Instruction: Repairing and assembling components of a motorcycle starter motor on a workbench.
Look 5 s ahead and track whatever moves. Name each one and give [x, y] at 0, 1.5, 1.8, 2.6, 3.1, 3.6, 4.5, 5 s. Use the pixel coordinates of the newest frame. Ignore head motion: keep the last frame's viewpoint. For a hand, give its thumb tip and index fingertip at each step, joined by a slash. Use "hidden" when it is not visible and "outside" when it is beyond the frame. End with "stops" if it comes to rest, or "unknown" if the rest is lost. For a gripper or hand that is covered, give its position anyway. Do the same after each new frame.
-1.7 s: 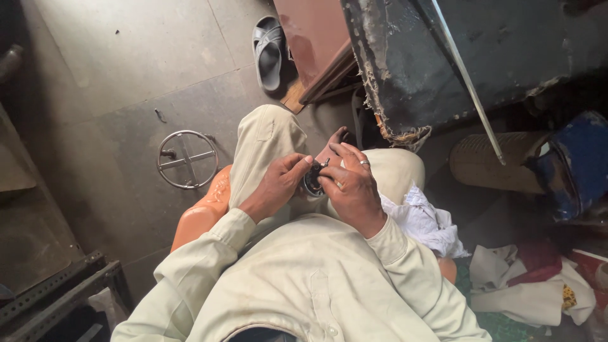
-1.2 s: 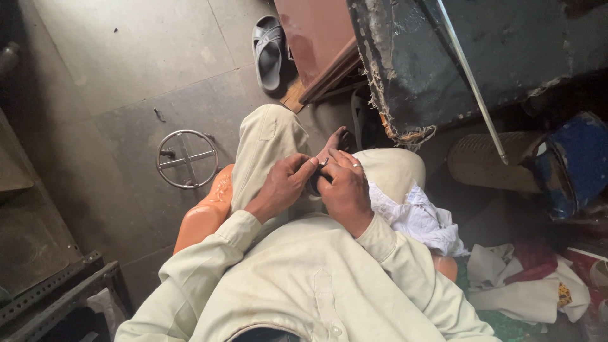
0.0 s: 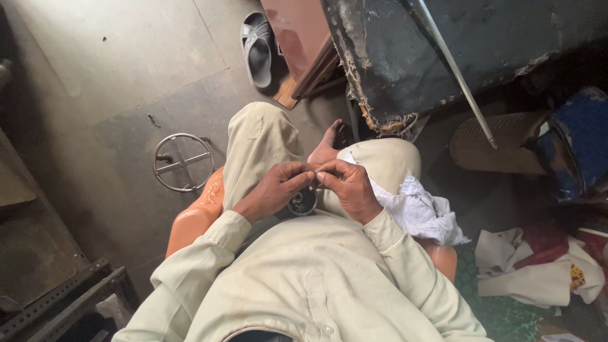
round metal starter motor end housing: [302, 200] [300, 201] [300, 203] [301, 211] [295, 202] [290, 202] [284, 199] [285, 196]
small metal screw: hidden hidden hidden hidden hidden hidden [433, 17] [449, 15]
left hand: [312, 176]/[317, 181] [307, 175]/[316, 180] [308, 176]/[317, 184] [307, 188]/[310, 195] [298, 185]/[303, 187] [294, 181]/[299, 183] [285, 182]/[289, 183] [285, 175]/[289, 180]
right hand: [321, 176]/[315, 173] [315, 182]/[313, 174] [317, 181]/[315, 174] [322, 190]/[321, 187] [321, 190]/[323, 184] [464, 57]/[467, 51] [437, 13]/[439, 10] [458, 8]/[454, 9]

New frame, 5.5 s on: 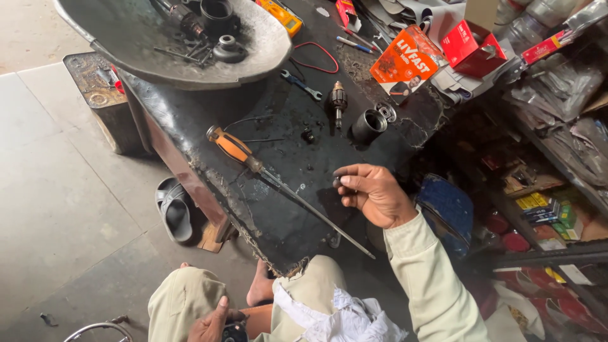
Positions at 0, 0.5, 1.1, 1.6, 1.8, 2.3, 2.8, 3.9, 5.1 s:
round metal starter motor end housing: [234, 334] outside [240, 328] [239, 334] [239, 336] [241, 332] [244, 329] [240, 335] [240, 336]
small metal screw: [336, 181] [351, 212] [255, 323] hidden hidden hidden hidden hidden hidden
left hand: [225, 303]/[237, 315] [242, 316]/[247, 328] [201, 290]/[242, 306] [203, 298]/[249, 303] [202, 299]/[247, 298] [208, 297]/[248, 312] [214, 296]/[250, 305] [208, 303]/[226, 269] [238, 335]/[250, 311]
right hand: [347, 179]/[339, 175] [363, 211]/[353, 205] [269, 324]/[262, 317] [244, 335]/[240, 328] [243, 334]/[237, 328] [245, 333]/[237, 327] [244, 332]/[235, 328] [243, 337]/[234, 332] [253, 336]/[240, 328]

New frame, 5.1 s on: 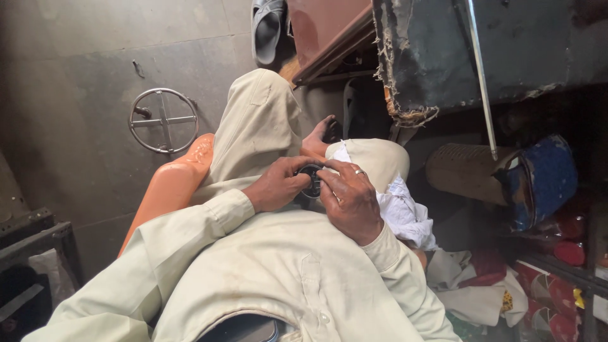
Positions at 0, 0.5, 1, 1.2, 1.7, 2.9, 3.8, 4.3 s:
long orange-handled screwdriver: [479, 63] [479, 63] [479, 63] [479, 63] [479, 63] [509, 151] [453, 183] [447, 181]
right hand: [324, 187]/[319, 171] [324, 188]/[319, 172] [325, 189]/[318, 176] [326, 187]/[319, 174] [499, 127]/[521, 109] [396, 177]/[406, 165] [359, 186]/[368, 175] [357, 186]/[363, 173]

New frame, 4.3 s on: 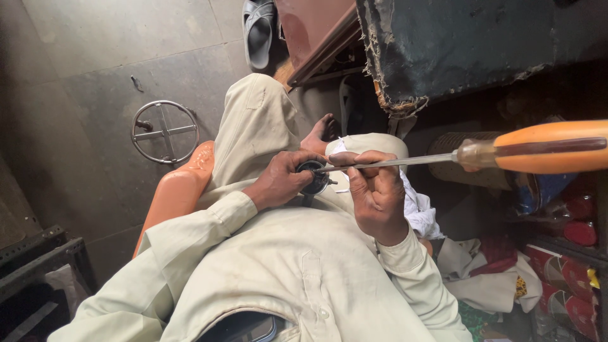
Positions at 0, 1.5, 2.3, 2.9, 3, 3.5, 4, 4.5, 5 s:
round metal starter motor end housing: [313, 177] [311, 180] [311, 182] [313, 181] [313, 182] [307, 162] [267, 117] [265, 104] [248, 103]
long orange-handled screwdriver: [442, 158] [449, 170] [446, 178] [454, 186] [462, 189] [501, 208] [400, 206] [346, 133] [367, 176]
left hand: [309, 176]/[325, 164] [306, 157]/[323, 168] [307, 159]/[322, 171] [312, 165]/[326, 169] [313, 165]/[325, 169] [301, 140]/[310, 141] [255, 91]/[272, 99] [253, 78]/[275, 87] [235, 74]/[253, 83]
right hand: [352, 172]/[358, 159] [376, 171]/[382, 159] [383, 177]/[389, 166] [387, 179]/[392, 167] [393, 186]/[391, 169] [458, 200]/[456, 186] [411, 215]/[393, 199] [372, 150]/[376, 149] [384, 222]/[387, 196]

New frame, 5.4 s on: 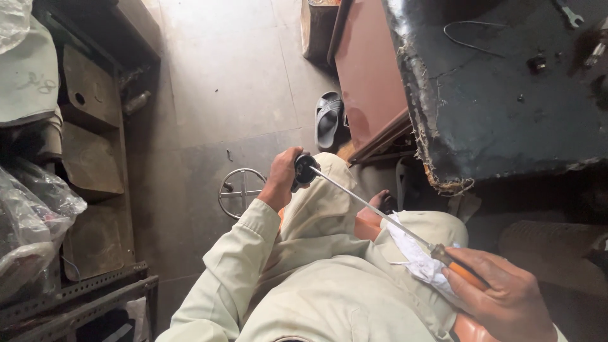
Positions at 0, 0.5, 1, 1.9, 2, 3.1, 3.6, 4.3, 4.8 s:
long orange-handled screwdriver: [397, 224] [397, 222] [400, 219] [400, 227] [401, 230] [399, 234] [399, 233] [395, 222] [388, 241]
left hand: [298, 148]/[308, 155] [299, 149]/[310, 155] [302, 151]/[312, 161] [305, 153]/[314, 160] [307, 155]/[315, 161] [307, 157]/[314, 165] [308, 157]/[314, 166] [299, 149]/[310, 154] [297, 146]/[310, 150]
right hand: [449, 278]/[451, 250] [446, 273]/[448, 247] [456, 274]/[450, 241] [453, 274]/[462, 254] [450, 274]/[456, 251] [439, 277]/[438, 255] [441, 271]/[436, 257] [449, 276]/[446, 255] [451, 308]/[440, 291]

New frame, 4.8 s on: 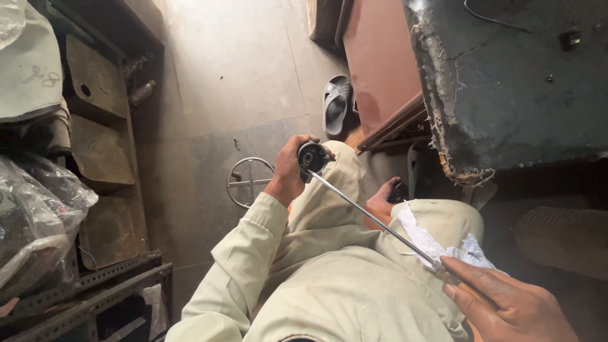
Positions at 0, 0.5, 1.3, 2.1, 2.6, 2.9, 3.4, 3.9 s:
long orange-handled screwdriver: [397, 235] [395, 238] [393, 240] [394, 234] [386, 240] [386, 249] [392, 246] [385, 247]
right hand: [462, 305]/[451, 288] [447, 304]/[445, 273] [446, 305]/[443, 281] [457, 300]/[441, 274] [440, 309]/[428, 282] [433, 311]/[433, 274] [443, 304]/[443, 280] [431, 315]/[433, 285]

